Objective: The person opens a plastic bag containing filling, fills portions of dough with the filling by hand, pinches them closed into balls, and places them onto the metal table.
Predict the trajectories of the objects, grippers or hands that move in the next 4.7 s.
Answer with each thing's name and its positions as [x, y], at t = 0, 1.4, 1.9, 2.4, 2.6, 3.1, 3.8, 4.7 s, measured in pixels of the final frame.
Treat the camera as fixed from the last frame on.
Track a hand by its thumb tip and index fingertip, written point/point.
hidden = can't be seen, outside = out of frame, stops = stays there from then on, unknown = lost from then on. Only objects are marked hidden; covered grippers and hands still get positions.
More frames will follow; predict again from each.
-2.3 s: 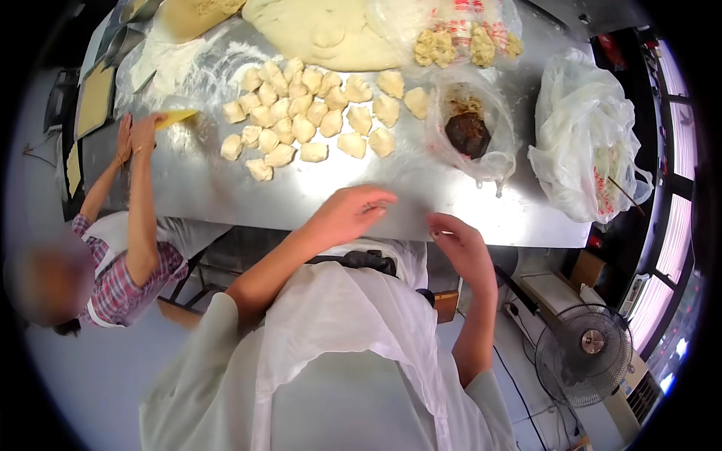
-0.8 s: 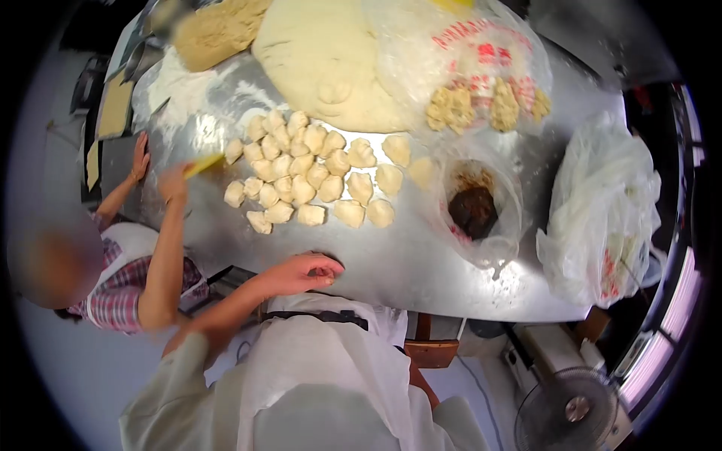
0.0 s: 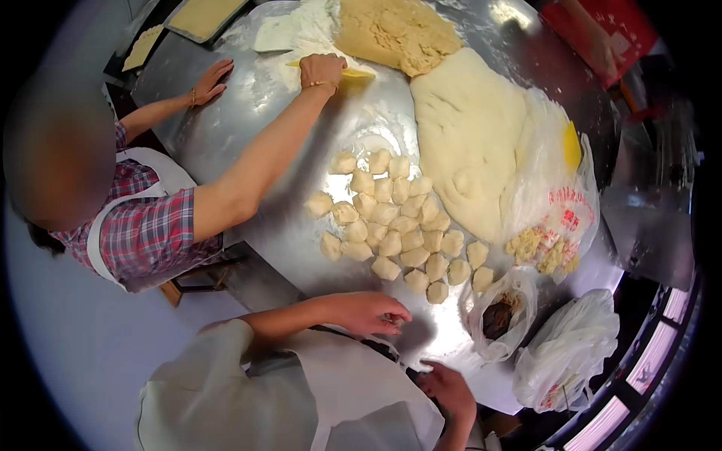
clear plastic bag of dark filling: [501, 315] [501, 315] [501, 315] [501, 315] [501, 315] [501, 315] [501, 315] [486, 329]
pale dough portion: [483, 280] [483, 280] [483, 280] [483, 280] [465, 290] [418, 313] [476, 362] [474, 363]

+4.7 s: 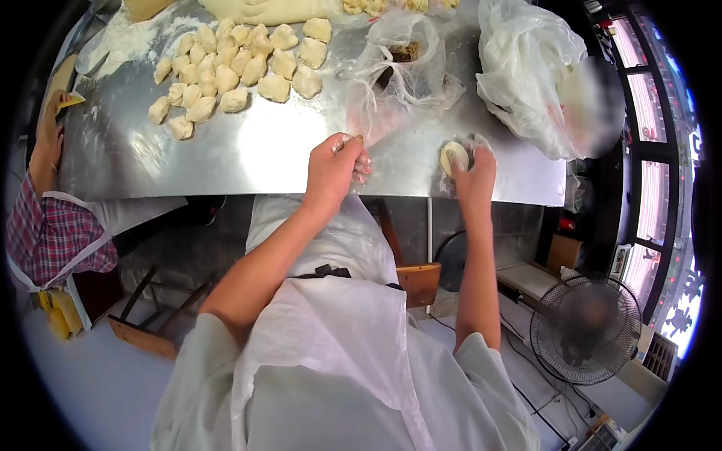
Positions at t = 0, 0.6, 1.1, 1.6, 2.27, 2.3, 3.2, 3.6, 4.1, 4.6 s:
clear plastic bag of dark filling: [397, 74] [386, 70] [407, 84] [384, 67] stops
pale dough portion: [453, 158] [406, 76] [440, 132] [377, 118] [369, 72] [376, 75] [381, 72] [370, 78] stops
left hand: [360, 138]/[363, 151] [369, 60]/[369, 39] [384, 95]/[396, 64] [361, 84]/[385, 88] [384, 76]/[386, 72] [382, 78]/[383, 74] [380, 71]/[383, 59] [368, 65]/[371, 60] [365, 73]/[368, 69] [361, 69]/[370, 70]
right hand: [461, 152]/[469, 145] [410, 73]/[411, 47] [435, 131]/[437, 111] [377, 111]/[379, 84] [402, 73]/[394, 57] [400, 72]/[392, 58] [392, 72]/[390, 59] [398, 74]/[395, 57] [382, 75]/[389, 58] [388, 80]/[388, 63]

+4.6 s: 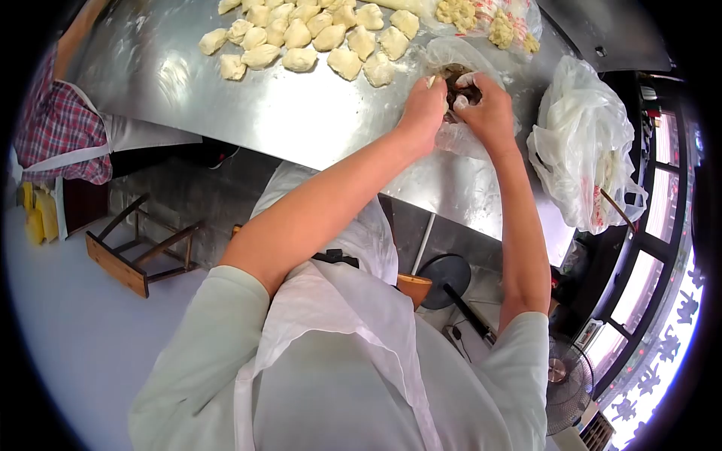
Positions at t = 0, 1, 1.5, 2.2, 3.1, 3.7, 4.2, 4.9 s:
pale dough portion: [435, 90] [442, 103] [422, 106] [432, 91] [417, 89] [380, 89] [369, 101] [353, 114]
left hand: [440, 81]/[445, 84] [438, 82]/[454, 83] [420, 93]/[428, 91] [434, 84]/[440, 78] [402, 70]/[422, 67] [383, 89]/[393, 73] [366, 95]/[380, 77] [359, 108]/[370, 96]
right hand: [460, 101]/[465, 85] [452, 113]/[458, 93] [470, 114]/[479, 95] [464, 93]/[472, 89] [483, 86]/[483, 75] [388, 121]/[390, 105] [399, 110]/[401, 92] [382, 128]/[389, 104]

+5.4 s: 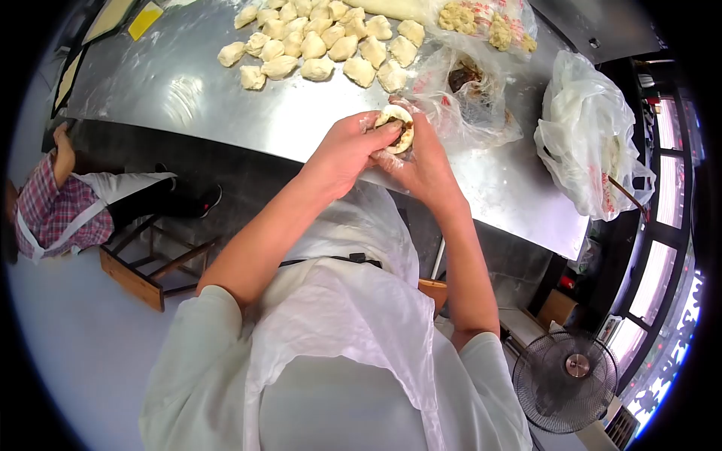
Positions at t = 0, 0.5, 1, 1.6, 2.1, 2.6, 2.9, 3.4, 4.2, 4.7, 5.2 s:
pale dough portion: [395, 129] [392, 145] [390, 141] [380, 136] [371, 140] [370, 144] [371, 139] [368, 128] [360, 126] [351, 131] [353, 139]
left hand: [396, 125]/[404, 124] [380, 119]/[398, 126] [392, 132]/[399, 141] [377, 125]/[392, 129] [385, 147]/[391, 149] [360, 133]/[378, 134] [376, 136]/[383, 140] [345, 113]/[370, 120] [340, 115]/[373, 123] [332, 114]/[363, 131] [332, 122]/[365, 143]
right hand: [371, 154]/[396, 103] [386, 140]/[388, 105] [372, 156]/[389, 122] [366, 161]/[386, 112] [363, 159]/[374, 122] [361, 163]/[382, 115] [361, 151]/[369, 114] [371, 112]/[361, 99] [361, 110]/[359, 85] [355, 109]/[349, 92] [351, 123]/[345, 99]

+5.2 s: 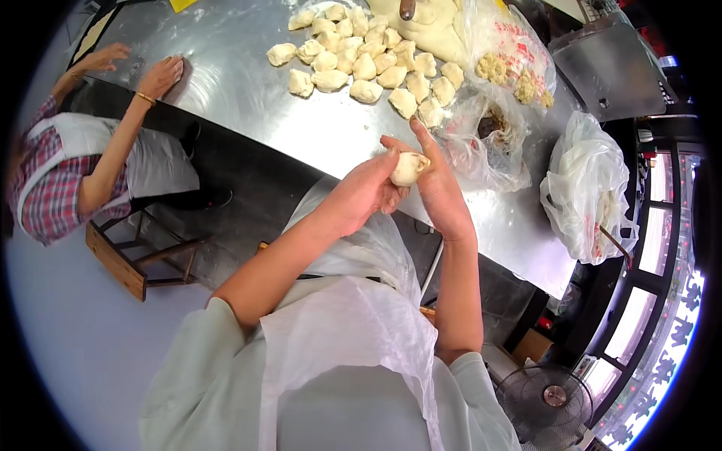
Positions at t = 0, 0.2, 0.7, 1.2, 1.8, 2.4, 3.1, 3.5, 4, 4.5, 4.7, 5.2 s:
pale dough portion: [407, 168] [414, 176] [404, 185] [405, 200] [391, 168] [379, 143] [224, 51] stops
pale dough portion: [300, 83] [300, 83] [300, 83] [300, 83] [300, 83] [300, 83] [295, 67] [398, 126] [509, 217] [490, 213] [492, 214] [478, 207]
left hand: [388, 148]/[413, 173] [402, 151]/[429, 172] [404, 155]/[421, 173] [410, 171]/[421, 190] [400, 165]/[406, 143] [382, 156]/[384, 127] [231, 58]/[214, 40] [349, 120]/[364, 118] [444, 197]/[448, 177] [454, 210]/[461, 204] [465, 217]/[470, 213] [467, 188]/[467, 189]
right hand: [412, 154]/[402, 129] [408, 156]/[393, 147] [417, 175]/[420, 163] [433, 149]/[438, 154] [441, 162]/[444, 156] [414, 182]/[415, 177] [297, 91]/[293, 70] [355, 142]/[356, 115] [503, 220]/[517, 207] [510, 191]/[533, 182] [512, 191]/[537, 185] [480, 207]/[491, 201]

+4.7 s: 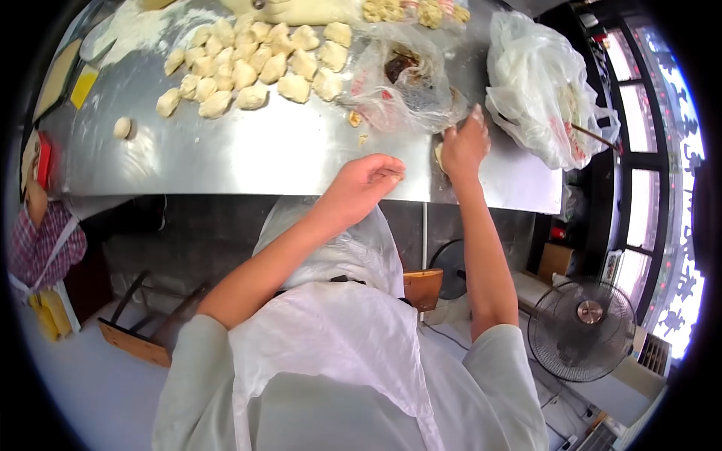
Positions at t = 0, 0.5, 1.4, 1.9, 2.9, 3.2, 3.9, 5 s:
pale dough portion: [442, 156] [406, 161] [374, 89] [415, 136] [395, 70] [397, 71] [396, 73] [407, 84]
left hand: [395, 178]/[402, 170] [378, 148]/[388, 146] [387, 93]/[390, 88] [424, 135]/[428, 133] [405, 72]/[406, 65] [402, 75]/[402, 71] [406, 81]/[404, 79] [414, 89]/[413, 79]
right hand: [454, 123]/[479, 106] [409, 160]/[419, 148] [415, 93]/[431, 102] [462, 121]/[472, 121] [417, 109]/[418, 88] [415, 107]/[414, 86] [424, 104]/[431, 86] [479, 112]/[478, 97]

